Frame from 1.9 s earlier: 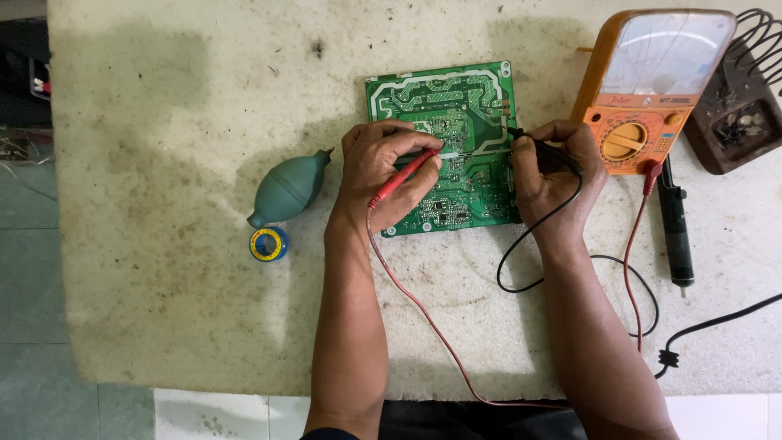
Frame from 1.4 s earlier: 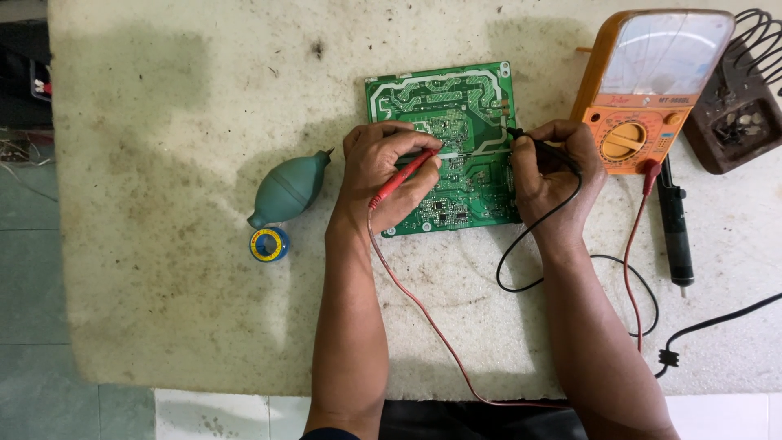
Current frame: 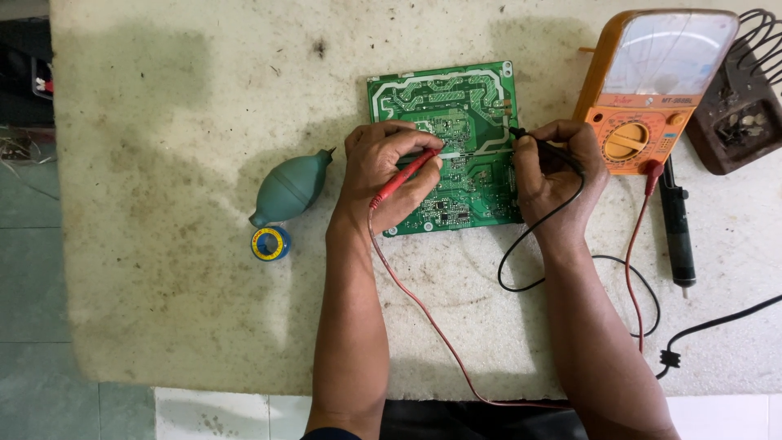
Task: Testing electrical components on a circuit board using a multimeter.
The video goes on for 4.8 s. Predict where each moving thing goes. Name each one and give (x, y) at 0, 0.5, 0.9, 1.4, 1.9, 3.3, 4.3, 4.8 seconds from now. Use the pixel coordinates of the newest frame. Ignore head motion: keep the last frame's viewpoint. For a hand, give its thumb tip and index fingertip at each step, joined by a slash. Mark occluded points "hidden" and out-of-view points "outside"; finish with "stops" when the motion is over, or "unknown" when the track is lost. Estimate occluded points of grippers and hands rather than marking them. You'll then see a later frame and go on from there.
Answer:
red multimeter probe: (403, 176) (430, 202) (392, 172) (377, 174) (382, 172) (374, 172) stops
left hand: (441, 164)/(441, 153) (481, 195)/(494, 173) (417, 155)/(423, 131) (412, 155)/(419, 146) (413, 157)/(418, 141) (409, 159)/(415, 143) stops

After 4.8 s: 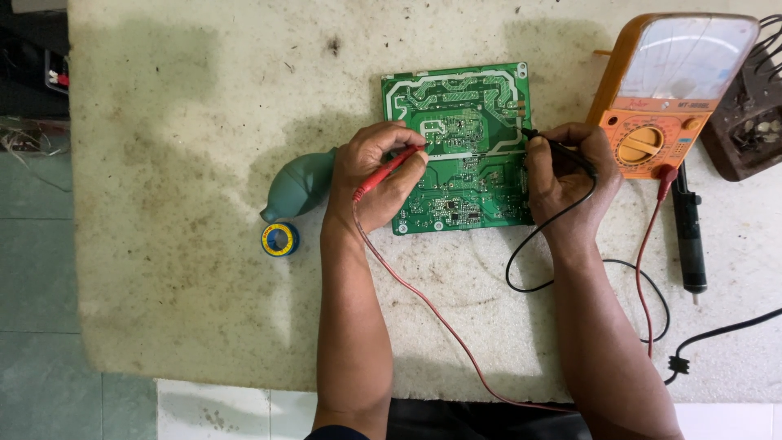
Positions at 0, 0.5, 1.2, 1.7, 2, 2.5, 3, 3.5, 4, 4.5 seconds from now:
red multimeter probe: (386, 171) (362, 172) (371, 173) (366, 172) (366, 171) (362, 169) stops
left hand: (421, 155)/(423, 143) (405, 153)/(407, 144) (408, 156)/(416, 149) (402, 157)/(406, 147) (403, 158)/(408, 150) (399, 155)/(405, 146) (391, 153)/(397, 150) stops

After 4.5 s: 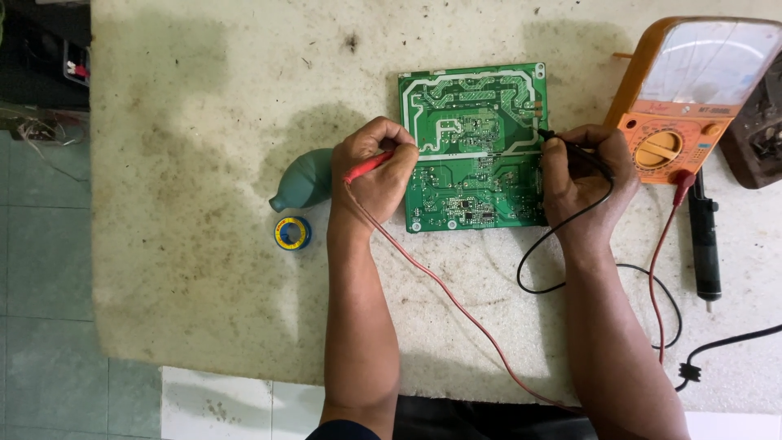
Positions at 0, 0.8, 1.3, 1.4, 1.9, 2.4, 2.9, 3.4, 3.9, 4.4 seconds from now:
green and brown circuit board: (474, 148) (474, 148) (474, 148) (474, 148) (474, 148) (468, 124) stops
red multimeter probe: (373, 164) (371, 164) (367, 165) (367, 165) (390, 163) (361, 168) (354, 177) stops
black multimeter probe: (566, 144) (564, 144) (566, 145) (567, 145) (564, 124) (590, 108) stops
left hand: (408, 150)/(413, 149) (402, 148)/(404, 150) (401, 149)/(406, 147) (402, 148)/(406, 147) (411, 133)/(412, 114) (391, 105)/(366, 88) (380, 110)/(370, 94) stops
right hand: (559, 136)/(569, 138) (561, 135)/(569, 139) (559, 136)/(569, 137) (557, 137)/(567, 136) (531, 145)/(539, 123) (541, 140)/(569, 118) (553, 134)/(579, 120) stops

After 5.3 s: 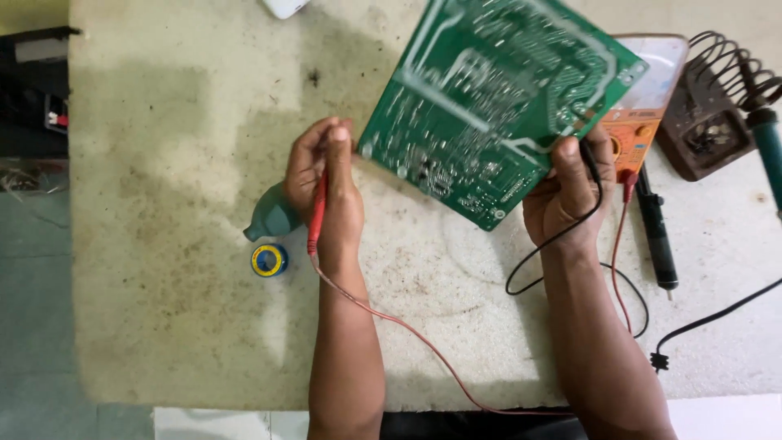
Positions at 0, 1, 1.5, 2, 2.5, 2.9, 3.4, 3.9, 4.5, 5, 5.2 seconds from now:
green and brown circuit board: (489, 98) (469, 63) (462, 70) (449, 75) (450, 73) (504, 60) (443, 101) (441, 98) (437, 175) (427, 144) (412, 138)
red multimeter probe: (319, 205) (338, 202) (344, 204) (343, 202) (344, 200) (374, 205) (318, 215) (320, 219) (299, 223) (283, 215) (273, 222)
black multimeter probe: hidden hidden hidden hidden hidden hidden hidden hidden (535, 124) (544, 151) (531, 131)
left hand: (341, 135)/(336, 122) (381, 138)/(358, 110) (387, 148)/(365, 118) (378, 145)/(366, 125) (379, 145)/(369, 124) (428, 157)/(412, 132) (348, 138)/(329, 99) (353, 138)/(358, 125) (343, 134)/(329, 105) (335, 146)/(318, 107) (315, 142)/(303, 106)
right hand: (567, 138)/(574, 117) (516, 151)/(538, 112) (541, 138)/(554, 104) (526, 138)/(536, 106) (525, 138)/(536, 105) (498, 162)/(514, 139) (510, 158)/(523, 171) (514, 154)/(512, 144) (511, 165)/(511, 148) (525, 146)/(536, 126) (545, 136)/(532, 124)

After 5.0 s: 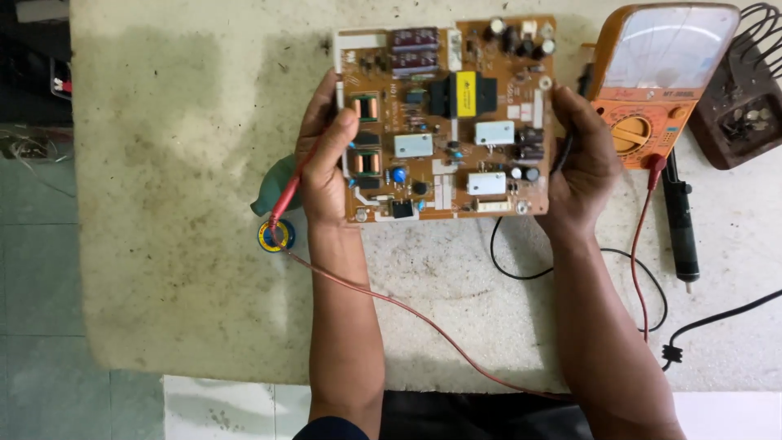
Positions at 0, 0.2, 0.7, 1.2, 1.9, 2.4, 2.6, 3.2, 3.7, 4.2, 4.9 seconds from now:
green and brown circuit board: (445, 120) (429, 112) (444, 106) (443, 105) (447, 121) (466, 116) (454, 111) (436, 100) stops
red multimeter probe: (291, 189) (281, 196) (305, 184) (307, 181) (281, 196) (330, 190) (303, 200) (317, 172) (329, 169) stops
black multimeter probe: (569, 132) (556, 110) (570, 109) (573, 108) (584, 110) (597, 104) (594, 104) (554, 113) stops
left hand: (347, 118)/(331, 76) (327, 113)/(315, 74) (345, 107)/(327, 80) (344, 109)/(326, 82) (334, 129)/(335, 91) (355, 116)/(359, 95) (344, 126)/(358, 107) (345, 115)/(336, 83) (345, 115)/(340, 83) stops
right hand: (548, 125)/(562, 104) (571, 116)/(558, 102) (543, 132)/(569, 108) (542, 135)/(573, 109) (560, 135)/(581, 113) (555, 138)/(602, 123) (569, 135)/(591, 122) (523, 140)/(550, 114) stops

